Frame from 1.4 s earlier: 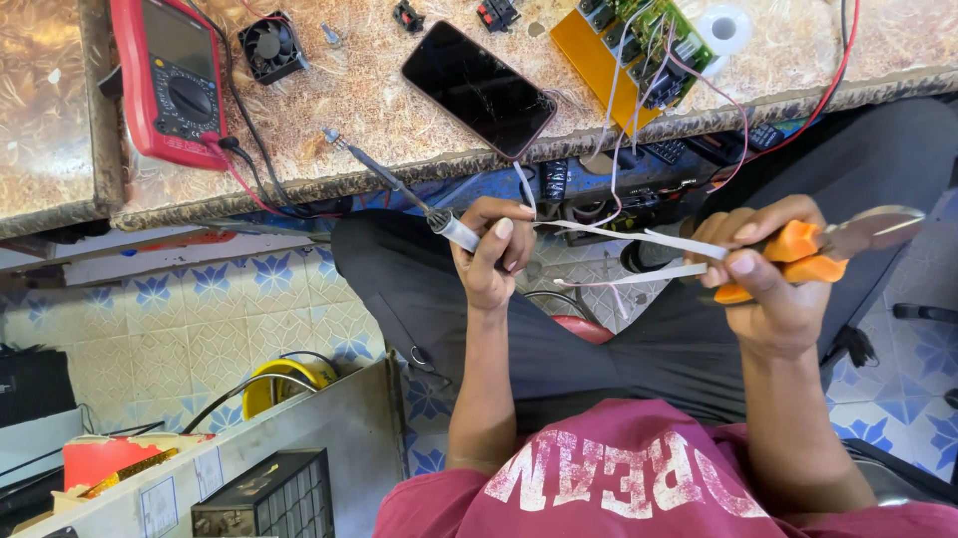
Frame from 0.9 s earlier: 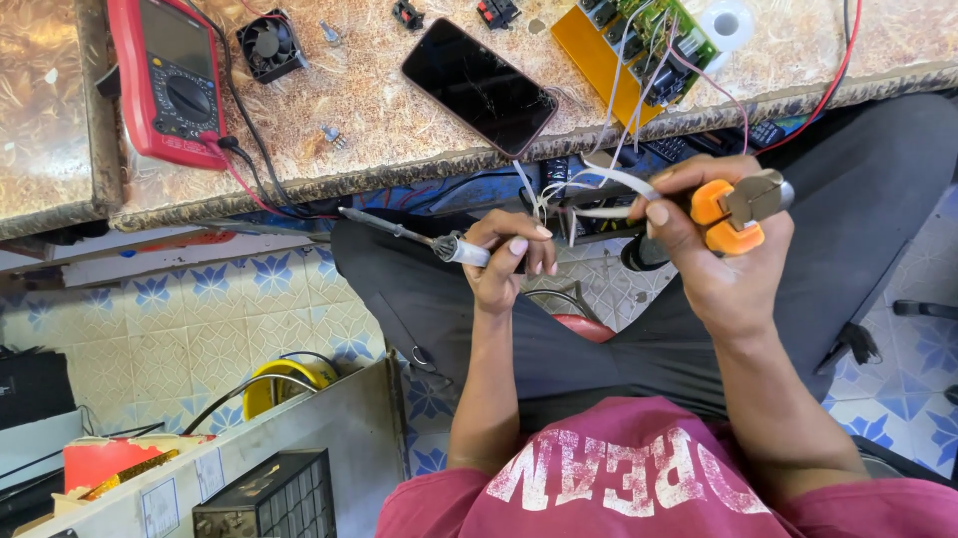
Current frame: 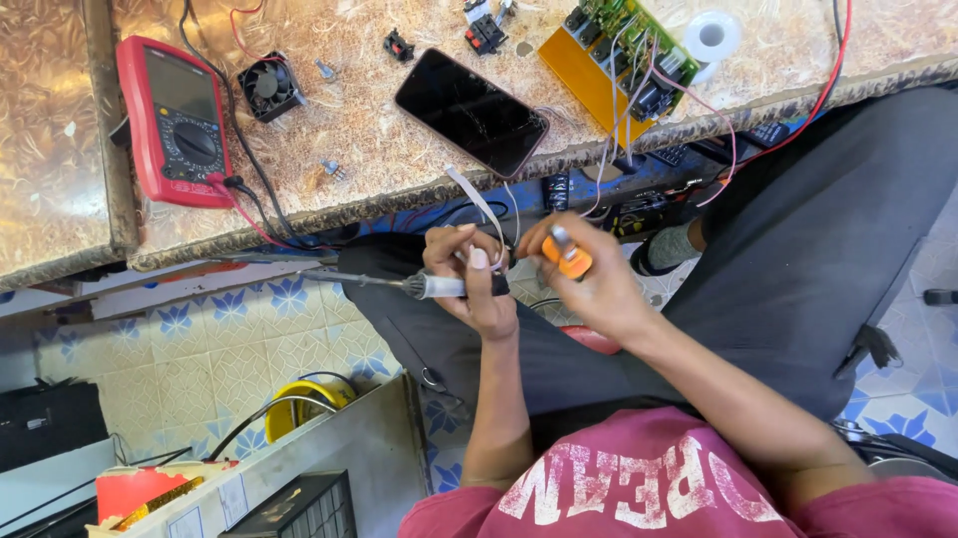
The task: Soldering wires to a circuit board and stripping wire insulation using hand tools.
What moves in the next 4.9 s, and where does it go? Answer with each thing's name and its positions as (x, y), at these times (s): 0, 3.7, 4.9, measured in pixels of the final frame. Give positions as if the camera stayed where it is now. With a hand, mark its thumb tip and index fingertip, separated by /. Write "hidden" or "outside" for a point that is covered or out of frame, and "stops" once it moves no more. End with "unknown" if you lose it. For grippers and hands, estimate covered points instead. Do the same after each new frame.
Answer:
orange-handled cutting pliers: (564, 250) hidden (328, 14)
white ribbon cable: (479, 203) (468, 287) (470, 295)
left hand: (473, 253)/(467, 225) (470, 295)/(479, 281) (443, 451)/(472, 451)

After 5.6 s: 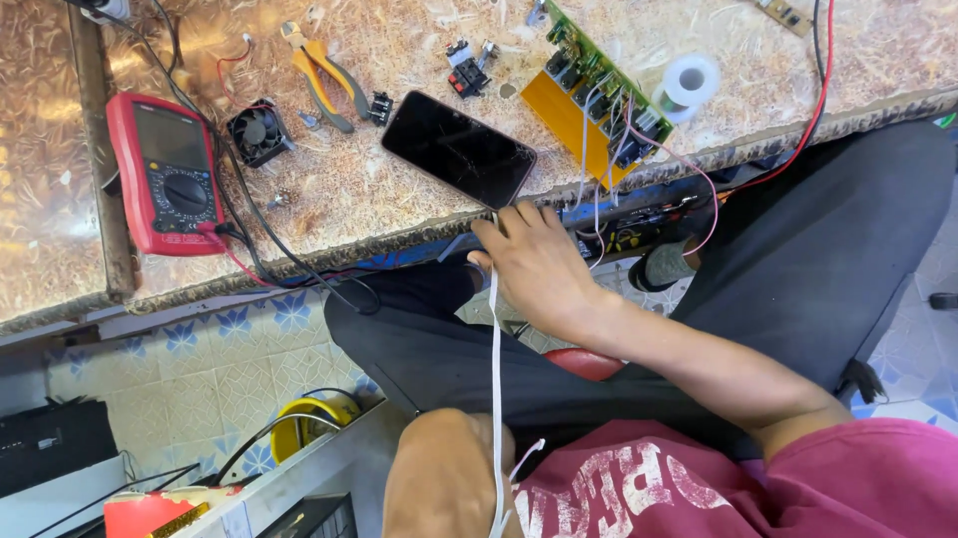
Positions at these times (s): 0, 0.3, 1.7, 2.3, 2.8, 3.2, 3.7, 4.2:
white ribbon cable: (497, 381) (492, 397) (520, 304) (463, 335) (471, 291) (495, 259) (511, 214) (537, 141)
left hand: outside/(436, 514) (390, 502)/(413, 492) (383, 339)/(382, 346) (434, 257)/(448, 249) (412, 245)/(435, 208) (418, 249)/(430, 198) (337, 256)/(348, 233) (506, 281)/(506, 256)
right hand: (474, 254)/(478, 229) (478, 243)/(481, 221) (545, 352)/(513, 327) (514, 339)/(506, 334) (513, 364)/(534, 369) (543, 320)/(532, 353) (583, 296)/(564, 334) (626, 265)/(595, 307)

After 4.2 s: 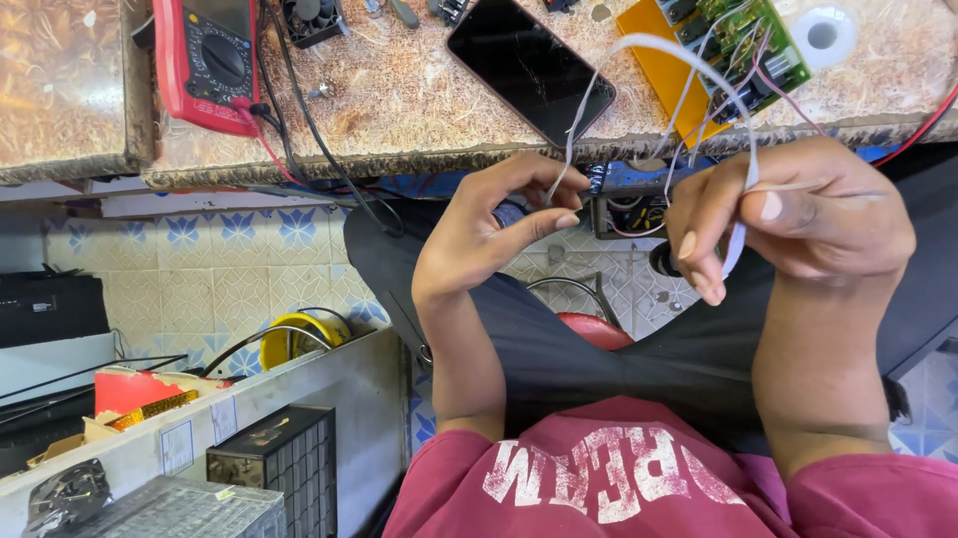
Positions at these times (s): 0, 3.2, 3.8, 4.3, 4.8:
white ribbon cable: (674, 48) (508, 15) (517, 15) (504, 144) (462, 120)
left hand: (577, 214)/(583, 187) (445, 139)/(457, 121) (444, 143)/(455, 127) (460, 210)/(536, 146) (476, 232)/(524, 191)
right hand: (756, 209)/(691, 254) (952, 43)/(887, 78) (895, 62)/outside (689, 269)/(616, 263) (653, 234)/(632, 238)

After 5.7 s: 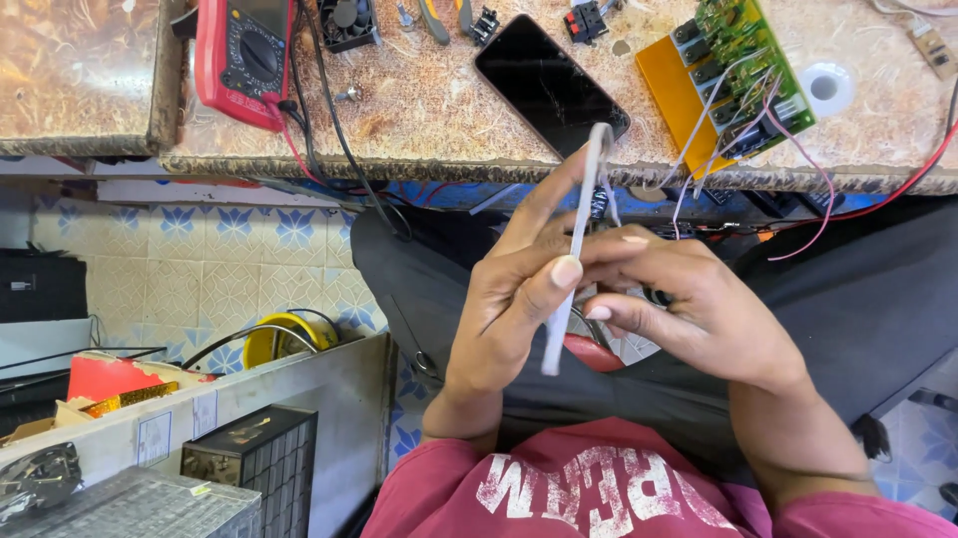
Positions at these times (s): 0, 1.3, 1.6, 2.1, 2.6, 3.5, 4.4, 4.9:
white ribbon cable: (578, 239) (593, 210) (558, 211) (578, 254) (573, 213) (609, 197) (652, 211) (586, 237)
left hand: (573, 266)/(629, 241) (596, 251)/(612, 243) (577, 240)/(569, 263) (579, 227)/(552, 260) (520, 172)/(505, 205) (495, 154)/(483, 186) (643, 236)/(647, 227) (581, 190)/(587, 178)
right hand: (595, 308)/(605, 315) (600, 277)/(603, 273) (592, 276)/(600, 285) (611, 284)/(609, 271) (741, 258)/(744, 248) (928, 274)/(883, 275) (726, 187)/(710, 183) (593, 271)/(621, 273)

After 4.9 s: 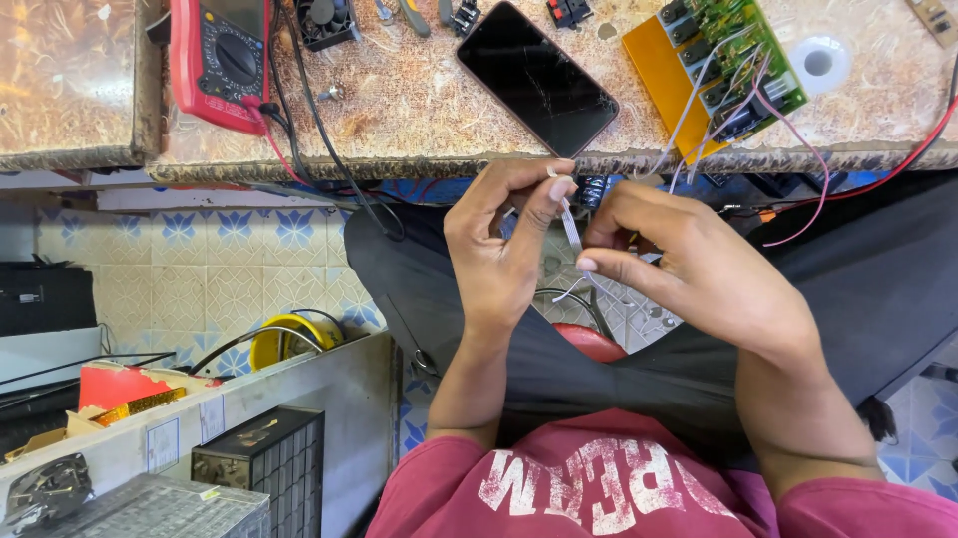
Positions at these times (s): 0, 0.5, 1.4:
white ribbon cable: (570, 229) (578, 213) (647, 277)
left hand: (562, 181)/(568, 168) (565, 177)/(570, 168) (638, 228)/(630, 234)
right hand: (579, 263)/(609, 264) (588, 243)/(622, 257) (636, 192)/(645, 196)

